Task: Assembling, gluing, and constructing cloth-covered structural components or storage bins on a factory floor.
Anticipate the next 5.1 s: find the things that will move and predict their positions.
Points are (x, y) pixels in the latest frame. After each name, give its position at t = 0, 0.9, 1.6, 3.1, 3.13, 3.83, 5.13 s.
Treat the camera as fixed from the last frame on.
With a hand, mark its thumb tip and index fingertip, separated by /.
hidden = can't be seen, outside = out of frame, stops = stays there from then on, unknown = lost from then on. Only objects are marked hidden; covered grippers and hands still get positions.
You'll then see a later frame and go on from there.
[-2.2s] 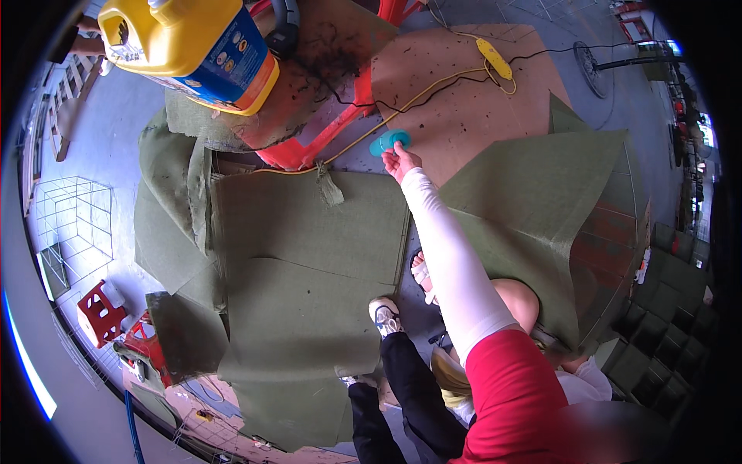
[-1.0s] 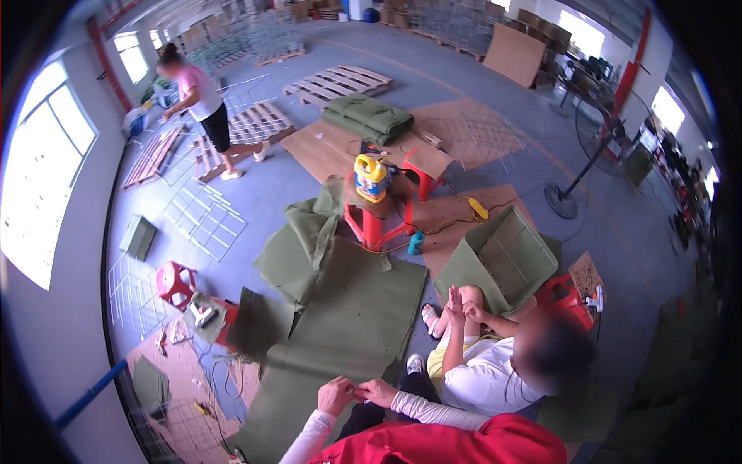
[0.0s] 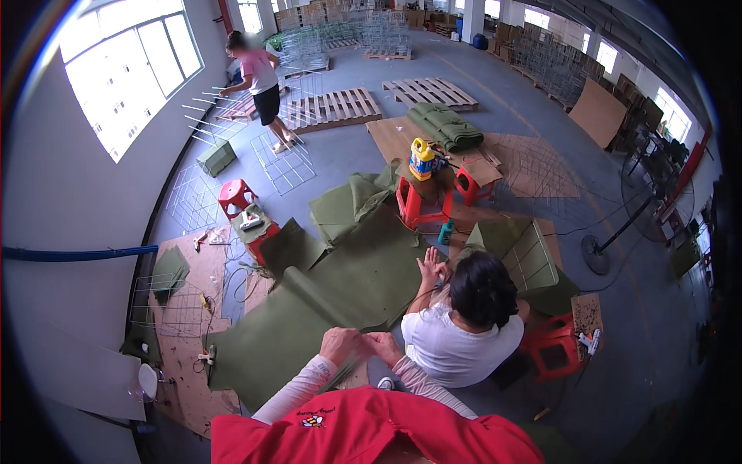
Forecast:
left hand: (356, 339)/(354, 338) (272, 372)/(291, 377) (247, 388)/(280, 393) (230, 381)/(263, 380) (231, 381)/(263, 381) (229, 385)/(260, 384) (239, 394)/(267, 391)
right hand: (363, 336)/(360, 344) (281, 392)/(279, 383) (270, 423)/(270, 405) (247, 424)/(250, 398) (248, 421)/(253, 396) (251, 420)/(251, 399) (260, 407)/(266, 405)

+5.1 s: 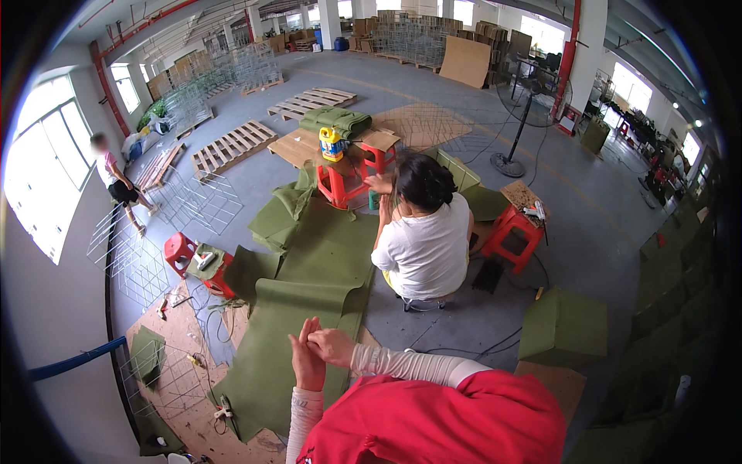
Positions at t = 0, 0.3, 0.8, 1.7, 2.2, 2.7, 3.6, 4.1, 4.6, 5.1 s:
yellow detergent jug with blue label: (330, 144) (330, 144) (330, 144) (330, 144) (330, 144) (330, 144) (330, 144) (330, 144) (331, 308) (331, 315)
left hand: (286, 337)/(309, 322) (315, 340)/(317, 335) (312, 346)/(315, 342) (313, 348)/(314, 343) (316, 349)/(320, 346) (324, 348)/(327, 348) (338, 369)/(340, 369) (344, 367)/(347, 373) (368, 444)/(374, 446) outside
right hand: (311, 344)/(314, 343) (320, 341)/(325, 343) (318, 344)/(324, 348) (319, 344)/(323, 351) (323, 345)/(324, 353) (329, 348)/(330, 356) (343, 367)/(348, 373) (356, 363)/(360, 367) (354, 334)/(355, 328) (345, 331)/(349, 328)

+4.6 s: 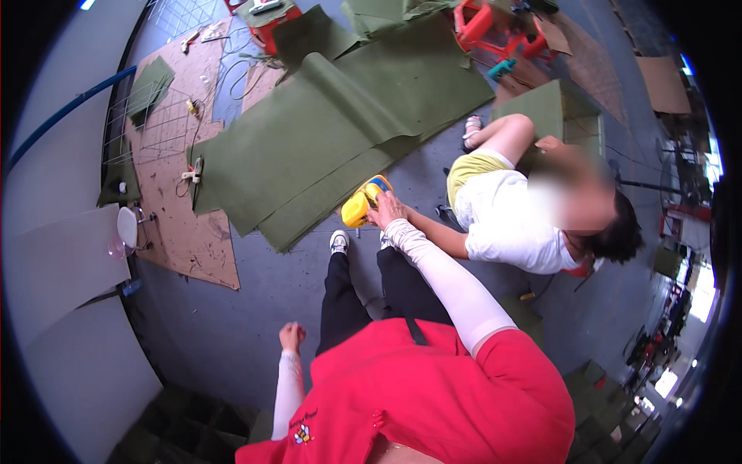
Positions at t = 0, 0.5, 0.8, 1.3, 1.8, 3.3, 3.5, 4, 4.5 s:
yellow detergent jug with blue label: (365, 202) (356, 200) (323, 215) (273, 266) (232, 308) (245, 305) (245, 305) (245, 305) hidden
left hand: (296, 322)/(300, 328) (312, 363)/(313, 366) (294, 352)/(297, 354) (334, 381)/(338, 382) (364, 390)/(367, 390) (272, 338)/(274, 332) (296, 345)/(296, 339) (326, 373)/(324, 367) (304, 360)/(306, 350)
right hand: (368, 211)/(376, 203) (363, 196)/(369, 195) (356, 208)/(361, 205) (318, 250)/(324, 245) (265, 296)/(268, 291) (276, 342)/(271, 340) (297, 347)/(291, 342) (331, 378)/(325, 369) (310, 365)/(306, 354)

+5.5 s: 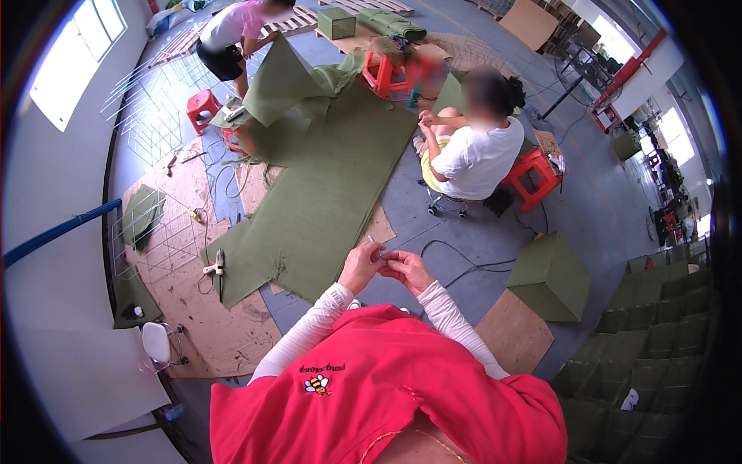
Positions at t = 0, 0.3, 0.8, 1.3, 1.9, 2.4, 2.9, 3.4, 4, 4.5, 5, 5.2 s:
left hand: (383, 261)/(381, 251) (383, 260)/(383, 249) (391, 261)/(392, 252) (386, 264)/(386, 254) (390, 263)/(390, 256) (387, 260)/(386, 253) (390, 257)/(389, 253) (383, 267)/(382, 259) (386, 272)/(385, 264) (388, 283)/(389, 274) (452, 283)/(455, 277) (496, 280)/(496, 274)
right hand: (391, 260)/(384, 257) (393, 259)/(386, 256) (400, 261)/(393, 257) (396, 263)/(388, 258) (401, 264)/(393, 259) (394, 263)/(387, 258) (400, 262)/(393, 256) (390, 268)/(383, 264) (388, 271)/(386, 271) (388, 281)/(385, 280) (458, 283)/(454, 282) (501, 279)/(497, 278)

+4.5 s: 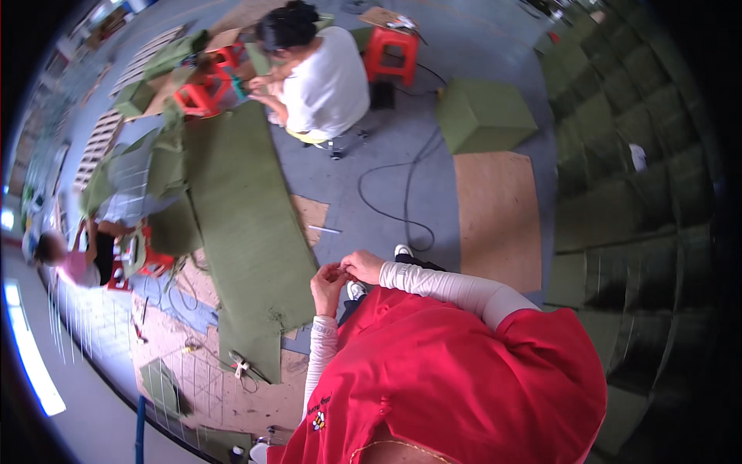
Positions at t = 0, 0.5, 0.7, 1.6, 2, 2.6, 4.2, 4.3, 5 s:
left hand: (347, 273)/(341, 265) (400, 215)/(397, 207) (435, 173)/(430, 167) (447, 62)/(443, 59) (430, 42)/(428, 44) (422, 42)/(418, 44) (404, 54)/(397, 56) (407, 70)/(400, 73) (401, 114)/(396, 124)
right hand: (346, 271)/(344, 271) (405, 211)/(400, 213) (438, 168)/(435, 171) (447, 61)/(445, 63) (431, 42)/(432, 44) (422, 41)/(422, 43) (402, 49)/(403, 51) (407, 64)/(405, 67) (401, 112)/(398, 115)

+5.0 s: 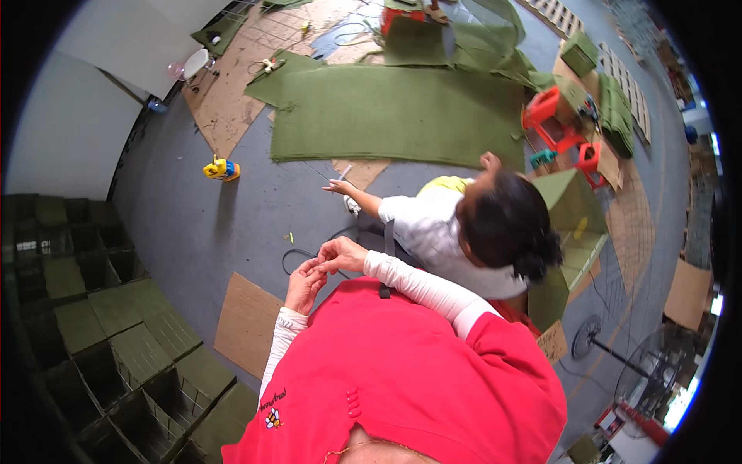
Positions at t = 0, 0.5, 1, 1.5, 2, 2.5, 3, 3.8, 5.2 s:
left hand: (323, 269)/(321, 259) (301, 154)/(303, 151) (171, 228)/(172, 230) (158, 92)/(165, 89) (169, 36)/(174, 34) outside/(218, 2) outside (249, 21)/(252, 22) (227, 14)/(229, 15)
right hand: (320, 268)/(324, 266) (301, 151)/(304, 154) (201, 98)/(199, 101) (174, 66)/(173, 68) (172, 40)/(172, 42) outside outside (247, 16)/(248, 17) (205, 90)/(206, 90)

